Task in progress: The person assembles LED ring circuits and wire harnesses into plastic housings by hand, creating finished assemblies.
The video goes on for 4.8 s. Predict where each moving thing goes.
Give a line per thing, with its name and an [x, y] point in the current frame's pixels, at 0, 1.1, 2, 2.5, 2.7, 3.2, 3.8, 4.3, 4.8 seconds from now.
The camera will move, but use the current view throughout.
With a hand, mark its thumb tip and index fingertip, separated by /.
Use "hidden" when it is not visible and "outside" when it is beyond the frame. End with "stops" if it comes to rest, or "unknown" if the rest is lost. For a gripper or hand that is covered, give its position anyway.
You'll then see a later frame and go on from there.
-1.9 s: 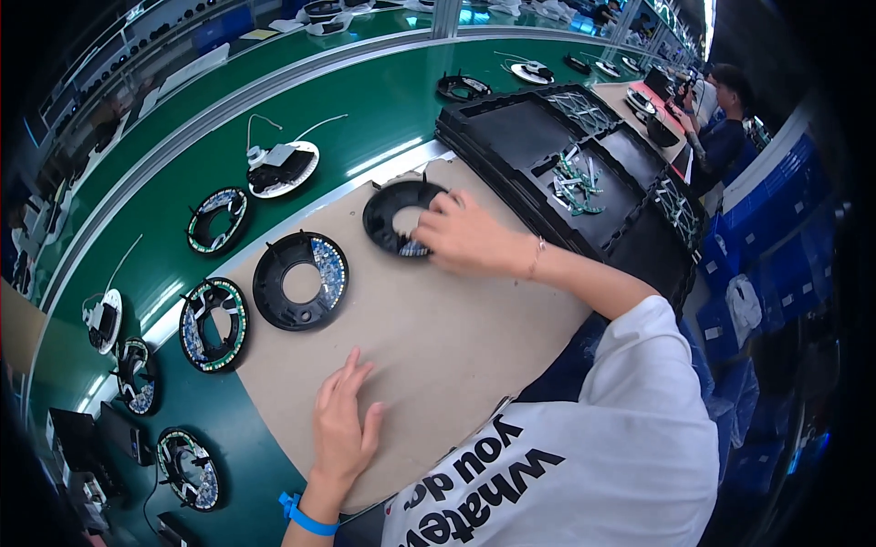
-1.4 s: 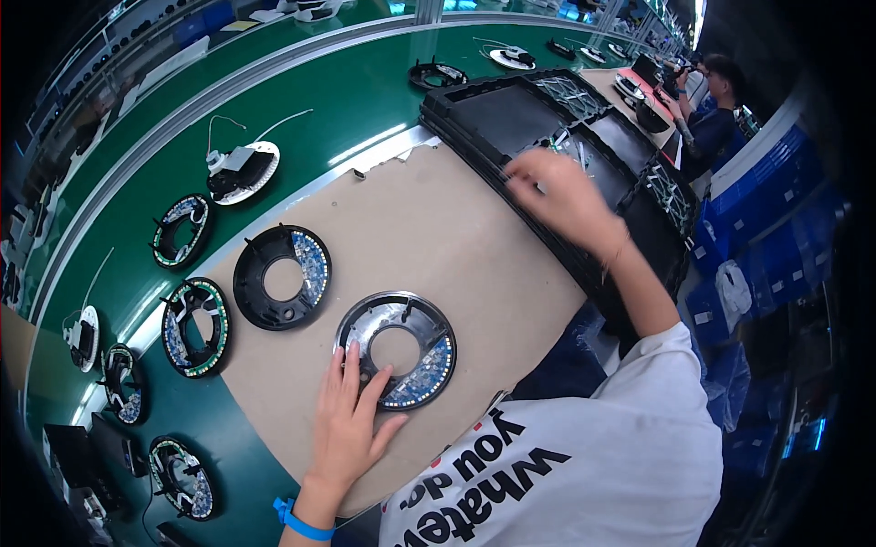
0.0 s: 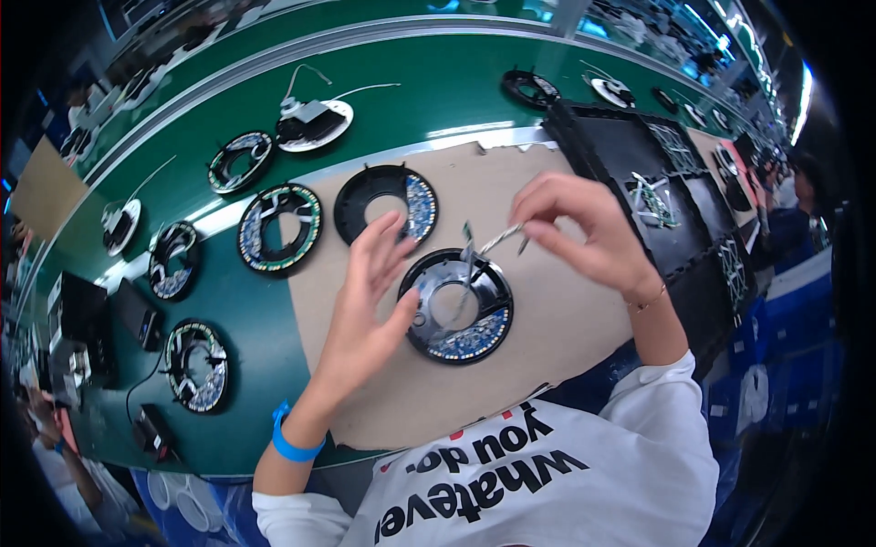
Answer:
black ring housing with blue circuit board: [530, 89] [530, 89] [530, 89] [530, 89] [530, 89] [440, 94] [491, 153] [496, 160] [496, 160]
curved green LED strip with ribbon cable: [490, 242] [449, 261] [448, 268] [447, 269] [447, 266] [455, 267] stops
left hand: [409, 295]/[387, 216] [408, 289]/[408, 263] [404, 335]/[415, 287] [404, 333]/[417, 293] [404, 330]/[416, 292] [414, 327]/[418, 288] [416, 326]/[430, 276] [412, 327]/[433, 276] [408, 326]/[430, 275]
right hand: [528, 226]/[523, 218] [478, 266]/[468, 259] [486, 289]/[464, 269] [486, 288]/[461, 267] [480, 291]/[461, 270] [447, 116]/[430, 88] [472, 185]/[472, 174] [505, 316]/[460, 275] [480, 308]/[450, 279]

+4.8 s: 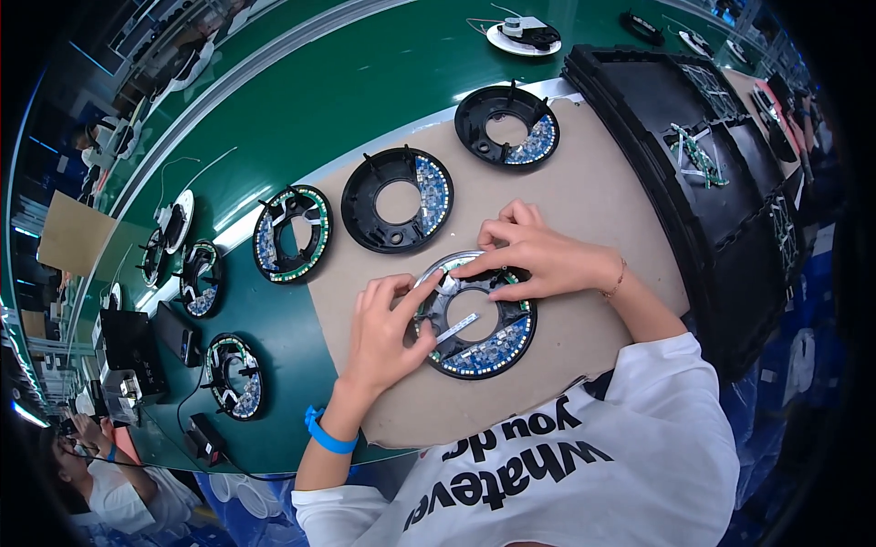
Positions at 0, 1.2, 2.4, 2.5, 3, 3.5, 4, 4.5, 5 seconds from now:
black ring housing with blue circuit board: [474, 316] [477, 313] [483, 308] [485, 308] [497, 316] [495, 321] [496, 323] [491, 335] [493, 335]
curved green LED strip with ribbon cable: [465, 264] [470, 262] [476, 256] [478, 256] hidden hidden hidden hidden [450, 303]
left hand: [419, 327]/[436, 274] [428, 323]/[450, 265] [430, 311]/[464, 262] [432, 310]/[467, 262] [450, 305]/[463, 284] [458, 302]/[477, 285] [464, 300]/[486, 283] [464, 317]/[486, 304] [453, 387]/[459, 347]
right hand: [494, 305]/[459, 277] [504, 294]/[481, 259] [506, 272]/[485, 253] [501, 268]/[481, 252] [493, 304]/[478, 318] [491, 309]/[477, 314] [476, 314]/[474, 313] [474, 332]/[474, 324] [473, 334]/[467, 320]

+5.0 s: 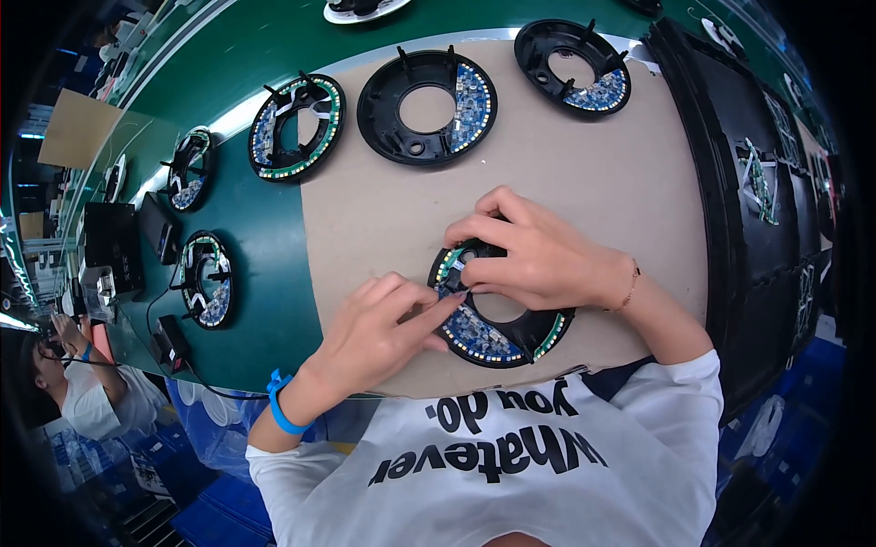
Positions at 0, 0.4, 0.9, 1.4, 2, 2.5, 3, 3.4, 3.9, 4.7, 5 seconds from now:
black ring housing with blue circuit board: [501, 301] [497, 299] [495, 296] [495, 293] [495, 289] [496, 287] [494, 285] [492, 288] [494, 283] outside [683, 3]
curved green LED strip with ribbon cable: [463, 250] [456, 248] [450, 245] [452, 241] [447, 241] [447, 238] [446, 235] [446, 237] [456, 231] outside outside
left hand: [440, 345]/[459, 304] [432, 330]/[458, 297] [454, 302]/[448, 285] [442, 295]/[434, 291] [435, 333]/[435, 286] [434, 330]/[435, 284] [431, 328]/[435, 282] [430, 333]/[446, 299] [438, 334]/[454, 290] [423, 200]/[427, 134] [434, 215]/[439, 148]
right hand: [479, 293]/[477, 275] [478, 287]/[480, 273] [476, 282]/[478, 271] [478, 290]/[479, 279] [481, 292]/[481, 282] [482, 289]/[478, 280] [477, 288]/[475, 280] [478, 292]/[477, 286] [486, 253]/[467, 227] outside [682, 3]/[683, 4]

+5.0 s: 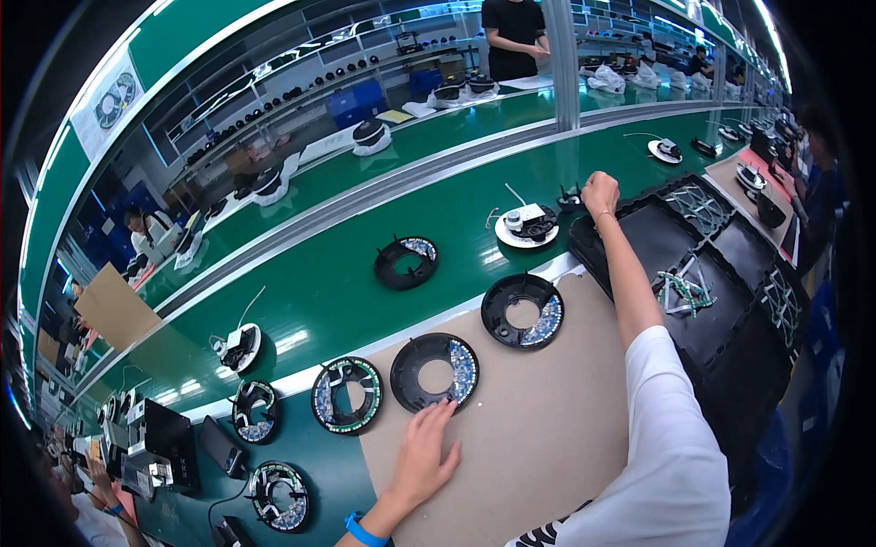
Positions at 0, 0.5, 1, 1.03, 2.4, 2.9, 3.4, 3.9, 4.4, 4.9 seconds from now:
black ring housing with blue circuit board: [580, 201] [552, 218] stops
black ring housing with blue circuit board: [407, 263] [407, 263] [408, 263] [413, 269] [509, 430] [519, 432] stops
curved green LED strip with ribbon cable: [554, 199] [546, 230] stops
curved green LED strip with ribbon cable: hidden hidden hidden hidden [659, 266] [486, 396] [464, 423] [481, 404] [444, 380] [515, 398]
left hand: [456, 446]/[450, 402] [459, 447]/[454, 404] [459, 443]/[447, 402] [456, 442]/[442, 401] [471, 458]/[484, 436] [430, 437]/[433, 412] [440, 431]/[436, 408] [437, 423]/[433, 414] [441, 431]/[438, 417] [503, 454]/[501, 445]
right hand: [585, 186]/[586, 186] [435, 240]/[423, 234] [427, 283]/[430, 277] [436, 292]/[439, 286] [657, 271]/[663, 269] [475, 411]/[480, 402] [470, 432]/[473, 417] [495, 398]/[479, 390] [504, 434]/[496, 424] [535, 395]/[543, 398]

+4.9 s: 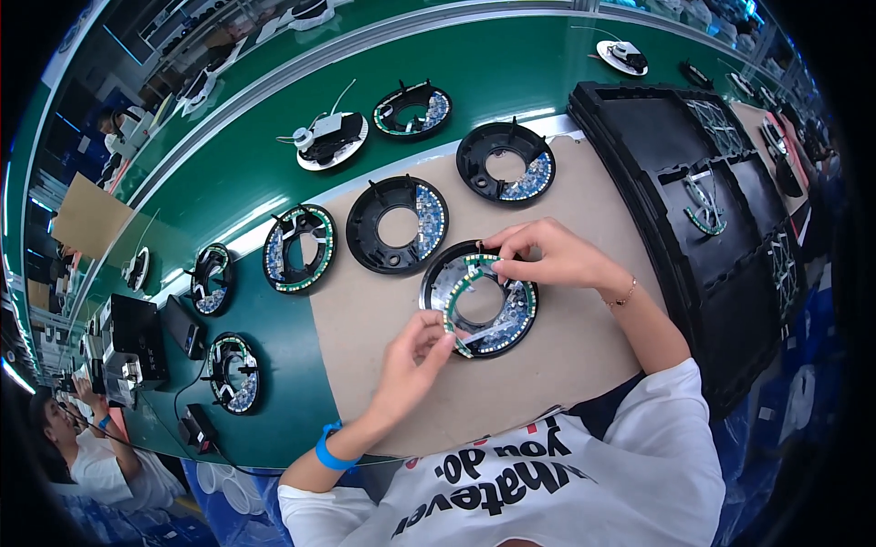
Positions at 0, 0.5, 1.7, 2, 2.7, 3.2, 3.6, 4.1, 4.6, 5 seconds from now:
black ring housing with blue circuit board: [479, 299] [479, 299] [481, 317] [485, 315] [488, 310] [491, 307] [493, 304] [493, 301] [495, 297] [493, 289]
left hand: [452, 336]/[451, 324] [425, 318]/[427, 306] [434, 347]/[446, 272] [437, 356]/[445, 285] [444, 347]/[451, 284] [447, 328]/[452, 286] [446, 323]/[451, 286] [447, 322]/[453, 284] [448, 319]/[455, 280] [442, 312]/[440, 251]
right hand: [495, 269]/[504, 276] [499, 249]/[512, 264] [523, 302]/[482, 274] [520, 297]/[486, 272] [517, 292]/[488, 273] [522, 289]/[489, 274] [522, 289]/[491, 270] [524, 288]/[493, 266] [523, 284]/[493, 263] [522, 276]/[493, 258]

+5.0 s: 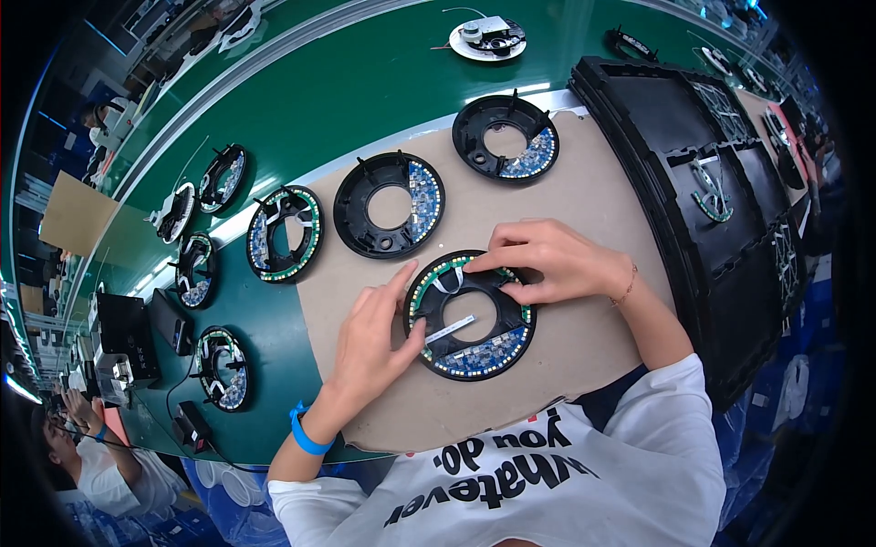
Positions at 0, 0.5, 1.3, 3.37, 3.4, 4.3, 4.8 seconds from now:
black ring housing with blue circuit board: [469, 316] [469, 309] [470, 305] [467, 295] [467, 296] [465, 298] [460, 294]
curved green LED strip with ribbon cable: [456, 261] [455, 255] [456, 251] [454, 243] stops
left hand: [419, 326]/[414, 260] [417, 319]/[416, 259] [423, 315]/[417, 257] [423, 307]/[414, 256] [422, 307]/[413, 256] [420, 308]/[412, 259] [412, 303]/[406, 251]
right hand: [511, 290]/[477, 270] [511, 281]/[481, 265] [508, 276]/[483, 260] [504, 268]/[489, 253] [503, 268]/[492, 253] [500, 269]/[492, 254] [501, 272]/[461, 219]

